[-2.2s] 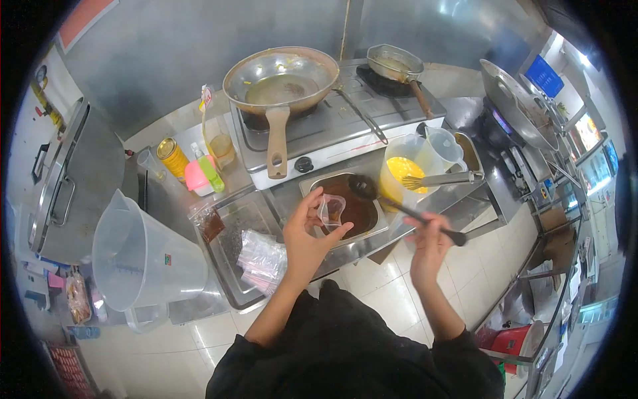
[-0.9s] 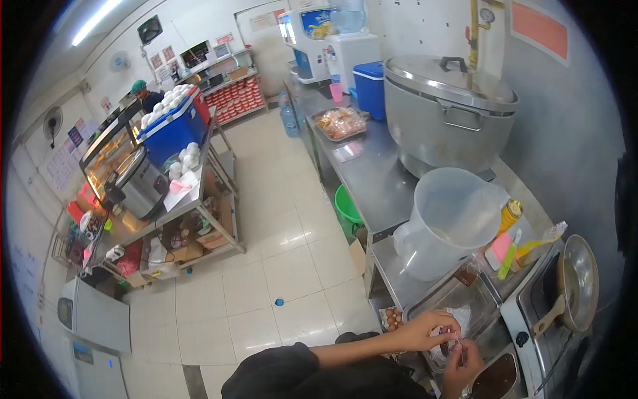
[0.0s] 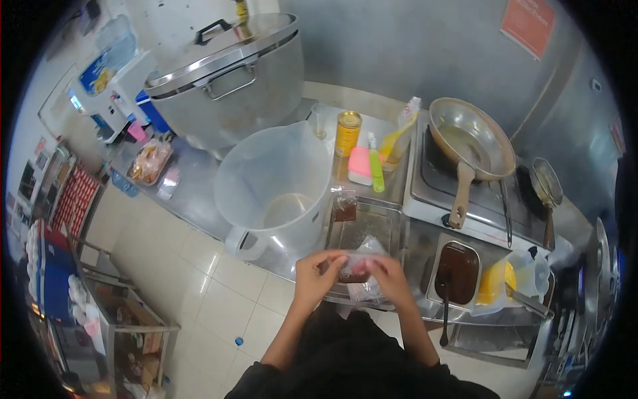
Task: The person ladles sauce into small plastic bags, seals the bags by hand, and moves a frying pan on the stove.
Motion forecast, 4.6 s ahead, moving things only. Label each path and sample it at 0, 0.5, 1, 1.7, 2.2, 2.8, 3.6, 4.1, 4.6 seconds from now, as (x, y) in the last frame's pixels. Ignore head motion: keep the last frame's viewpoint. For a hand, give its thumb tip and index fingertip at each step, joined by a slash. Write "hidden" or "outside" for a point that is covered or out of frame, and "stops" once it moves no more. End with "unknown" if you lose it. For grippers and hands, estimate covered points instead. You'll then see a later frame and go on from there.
black ladle: (446, 312) (446, 312) (446, 312) (446, 312) (446, 312) (446, 312) (446, 312) (465, 288) (460, 306)
small clear zip bag: (355, 267) (345, 207) stops
small clear zip bag: hidden hidden hidden (399, 295) (413, 301) (441, 294) (415, 302) (412, 292) (406, 291)
stack of empty plastic bags: (369, 274) (369, 274) (368, 266) (385, 272) (394, 271) stops
left hand: (344, 259)/(344, 255) (337, 276)/(333, 259) (346, 276)/(346, 264) (386, 279)/(381, 273) (410, 302)/(405, 309) (430, 307)/(421, 312) (419, 322)/(429, 296) (419, 307)/(422, 275) (409, 307)/(412, 271)
right hand: (365, 265)/(359, 262) (366, 219)/(368, 215) (384, 267)/(384, 262) (396, 305)/(393, 301) (409, 316)/(410, 315) (431, 308)/(429, 313) (457, 323)/(473, 323) (470, 283)/(474, 281) (464, 312)/(464, 307)

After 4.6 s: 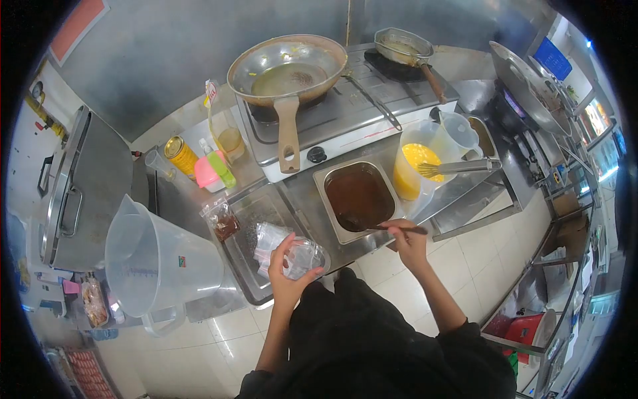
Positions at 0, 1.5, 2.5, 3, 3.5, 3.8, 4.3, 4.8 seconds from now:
black ladle: (382, 226) (407, 213) (405, 230) (420, 191) (381, 226) (355, 225) stops
small clear zip bag: (304, 259) (338, 209) (348, 202) (351, 195) (328, 203) (326, 227) (288, 243) (265, 257)
left hand: (321, 270)/(295, 239) (357, 221)/(337, 189) (374, 209)/(352, 176) (374, 207)/(352, 172) (352, 215)/(323, 180) (355, 233)/(314, 194) (273, 245)/(269, 240) (229, 275)/(228, 273)
right hand: (386, 232)/(384, 226) (441, 223)/(427, 222) (413, 267)/(418, 252) (464, 204)/(449, 198) (398, 236)/(400, 224) (334, 235)/(344, 215) (284, 246)/(289, 243) (253, 262)/(251, 249)

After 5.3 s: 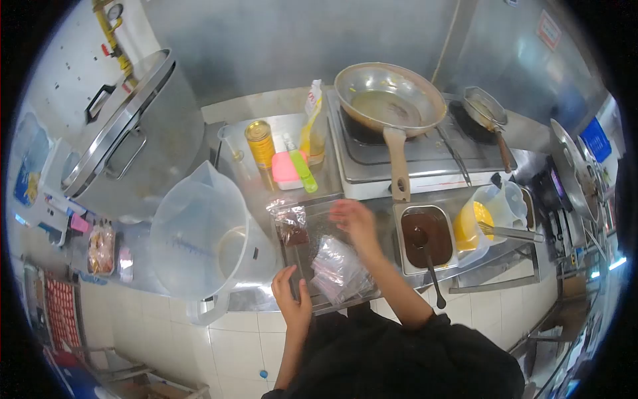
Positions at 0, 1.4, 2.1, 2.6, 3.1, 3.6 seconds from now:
large frying pan with wooden handle: (390, 99) (411, 88) (401, 85) (394, 98) stops
left hand: (303, 282)/(293, 270) (330, 280)/(331, 271) unknown
right hand: (345, 205)/(336, 205) (430, 150)/(431, 158) (430, 167)/(429, 173) (413, 163)/(416, 168) (460, 207)/(447, 203) (474, 252)/(474, 252)

